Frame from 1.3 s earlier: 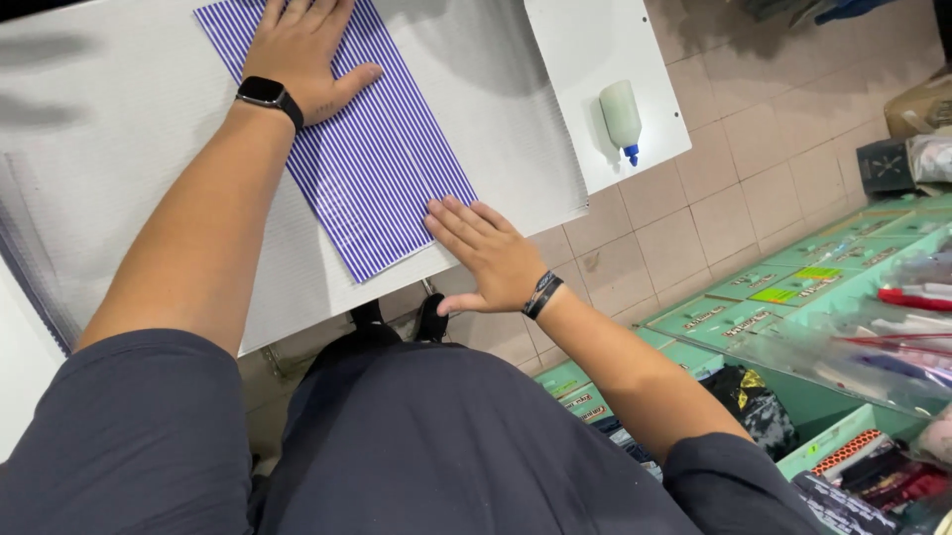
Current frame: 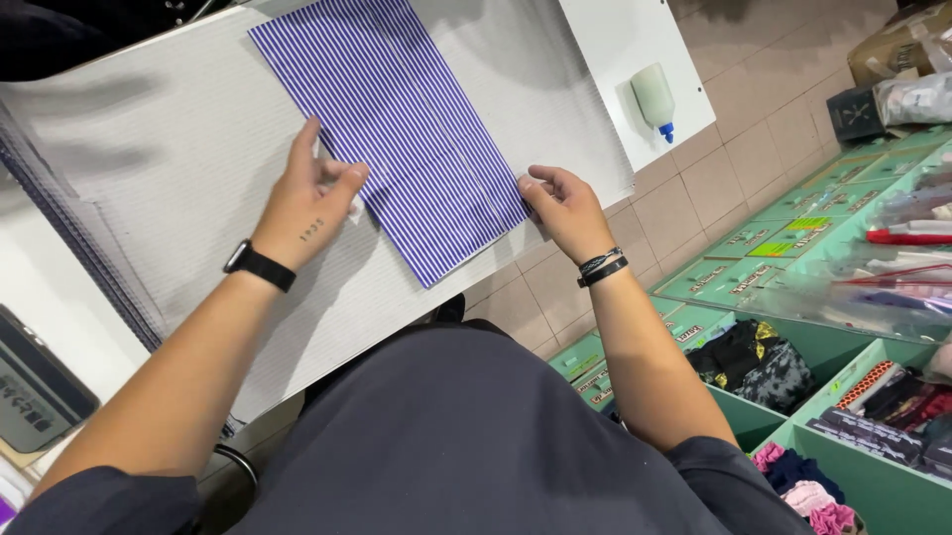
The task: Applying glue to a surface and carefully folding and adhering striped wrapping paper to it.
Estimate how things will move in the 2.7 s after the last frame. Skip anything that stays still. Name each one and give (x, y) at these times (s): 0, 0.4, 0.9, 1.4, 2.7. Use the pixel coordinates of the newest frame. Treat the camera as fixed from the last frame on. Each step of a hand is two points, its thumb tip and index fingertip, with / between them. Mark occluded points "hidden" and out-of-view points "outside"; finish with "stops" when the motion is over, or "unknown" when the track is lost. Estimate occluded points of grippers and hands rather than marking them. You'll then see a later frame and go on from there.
purple and white striped paper bag: (396, 126) (396, 126) (427, 135) (521, 207) (599, 262)
left hand: (366, 171)/(314, 126) (355, 182)/(327, 162) (443, 208)/(437, 196) (603, 294)/(593, 274) (425, 381)/(408, 373)
right hand: (519, 187)/(527, 172) (549, 195)/(536, 202) (570, 267)/(558, 273) (639, 255)/(602, 265) (642, 296)/(640, 295)

